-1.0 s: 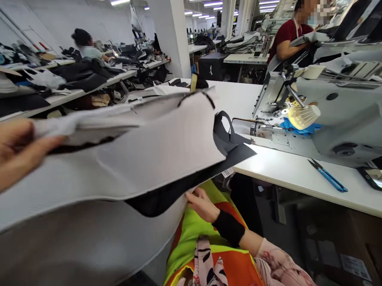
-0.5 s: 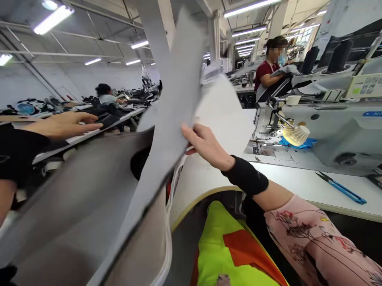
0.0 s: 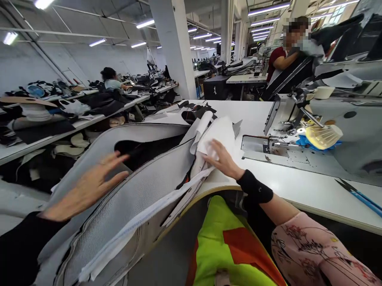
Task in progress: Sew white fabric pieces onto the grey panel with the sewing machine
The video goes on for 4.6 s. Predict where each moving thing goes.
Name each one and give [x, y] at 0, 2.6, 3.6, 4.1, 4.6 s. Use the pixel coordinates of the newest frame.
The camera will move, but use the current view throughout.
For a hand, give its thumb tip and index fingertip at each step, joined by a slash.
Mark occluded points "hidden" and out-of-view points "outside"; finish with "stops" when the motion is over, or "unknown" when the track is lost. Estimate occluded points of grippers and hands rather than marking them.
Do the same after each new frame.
grey and black panel with white lining flaps: [143, 179] [206, 151] [200, 139] [197, 131] [196, 138]
right hand: [204, 159]/[207, 143] [270, 200]/[267, 208] [287, 178]/[291, 186] [268, 158]/[267, 161] [272, 159]/[276, 152]

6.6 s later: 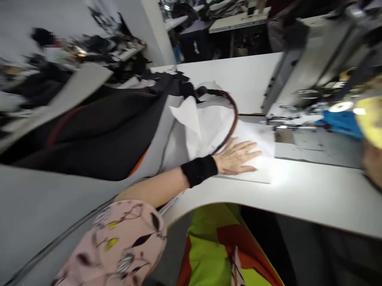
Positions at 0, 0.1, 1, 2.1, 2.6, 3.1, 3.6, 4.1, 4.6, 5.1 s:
grey and black panel with white lining flaps: [143, 143] [157, 139] [177, 120] [180, 124] [182, 121] [182, 121] [182, 121] [181, 122] [184, 122] [185, 119]
small blue fabric label: hidden [331, 144] [249, 135] [258, 134] [255, 131] [255, 131] [256, 131] [257, 133] [260, 136] [260, 137]
left hand: [253, 171]/[258, 153] [252, 168]/[257, 151] [250, 145]/[248, 130] [257, 142]/[256, 126] [257, 140]/[255, 124] [257, 140]/[254, 124] [256, 140]/[254, 124] [257, 141]/[257, 126] [259, 148]/[260, 130] [259, 148]/[260, 131]

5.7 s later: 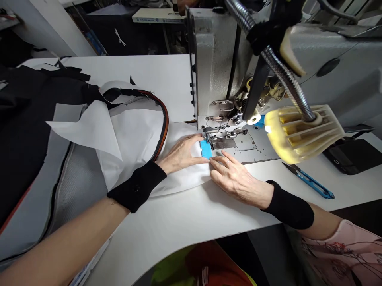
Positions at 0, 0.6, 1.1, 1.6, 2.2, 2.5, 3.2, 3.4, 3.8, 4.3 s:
grey and black panel with white lining flaps: [78, 159] [77, 160] [78, 158] [75, 156] [74, 153] [74, 152] [32, 198] [33, 202] [31, 194] [9, 218]
small blue fabric label: [205, 149] [207, 152] [206, 149] [205, 141] [202, 137] [202, 138] [202, 136] [199, 135] [191, 151] [191, 172]
left hand: [209, 160]/[205, 140] [208, 163]/[207, 142] [207, 159]/[207, 140] [206, 149]/[205, 134] [204, 142]/[203, 130] [203, 145]/[203, 132] [199, 167]/[202, 153] [187, 155]/[195, 146] [171, 165]/[188, 159] [177, 177]/[181, 173]
right hand: [219, 173]/[218, 177] [221, 179]/[219, 185] [220, 179]/[216, 182] [218, 174]/[214, 178] [215, 169]/[213, 172] [214, 171]/[213, 174] unknown

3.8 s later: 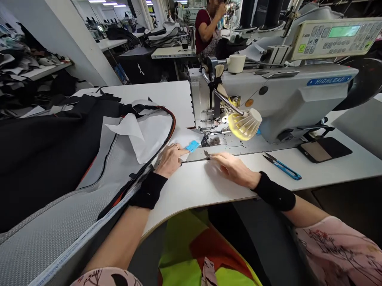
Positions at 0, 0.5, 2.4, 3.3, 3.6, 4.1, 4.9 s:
grey and black panel with white lining flaps: [101, 163] [100, 167] [129, 149] [126, 153] [127, 151] [129, 149] [131, 149]
small blue fabric label: [192, 146] [191, 157] [206, 142] [206, 144] stops
left hand: [177, 156]/[190, 153] [181, 157]/[184, 158] [199, 133]/[201, 133] [197, 148]/[205, 143] stops
right hand: [222, 164]/[210, 161] [195, 154]/[191, 154] [207, 151]/[205, 152] [210, 149]/[209, 149] stops

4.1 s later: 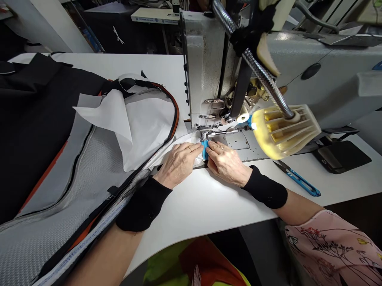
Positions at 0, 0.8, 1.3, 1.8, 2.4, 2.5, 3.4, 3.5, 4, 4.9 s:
grey and black panel with white lining flaps: [81, 159] [84, 158] [81, 157] [73, 168] [63, 190] [69, 193] [78, 178] [81, 173] [80, 169] [82, 167]
small blue fabric label: [205, 149] [205, 148] [204, 146] [205, 149] [206, 150] [206, 151] [207, 150] [207, 149] [206, 145] [204, 139]
left hand: [192, 154]/[206, 148] [193, 154]/[206, 148] [193, 153]/[205, 147] [192, 161]/[203, 155] [201, 160]/[201, 167] [207, 165]/[203, 173] [201, 171]/[207, 169] [201, 169]/[208, 167] [199, 162]/[207, 161] [198, 151]/[203, 151]
right hand: [210, 156]/[207, 153] [211, 156]/[207, 153] [210, 153]/[205, 148] [211, 156]/[208, 154] [213, 157]/[211, 157] [213, 157]/[210, 158] [212, 167]/[210, 165] [217, 161]/[210, 162] [220, 158]/[207, 150] unknown

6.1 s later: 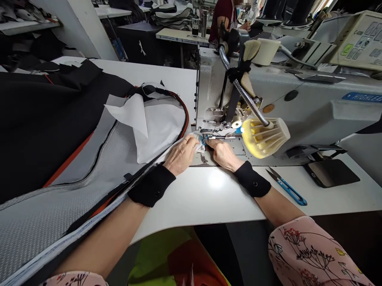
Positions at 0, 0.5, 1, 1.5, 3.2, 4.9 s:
grey and black panel with white lining flaps: [98, 151] [84, 150] [27, 194] [63, 181] [71, 146] hidden
small blue fabric label: [203, 140] [198, 135] [186, 178] [210, 177] hidden hidden
blue thread snips: [288, 188] [280, 181] [244, 192] [226, 172] [244, 164] [244, 164]
left hand: [195, 146]/[198, 144] [187, 128]/[188, 126] [171, 182]/[172, 176] [190, 189]/[193, 182] [173, 198]/[182, 200] unknown
right hand: [217, 152]/[207, 149] [279, 181]/[275, 174] [246, 192]/[246, 198] [222, 176]/[226, 176] [148, 210]/[162, 204] outside

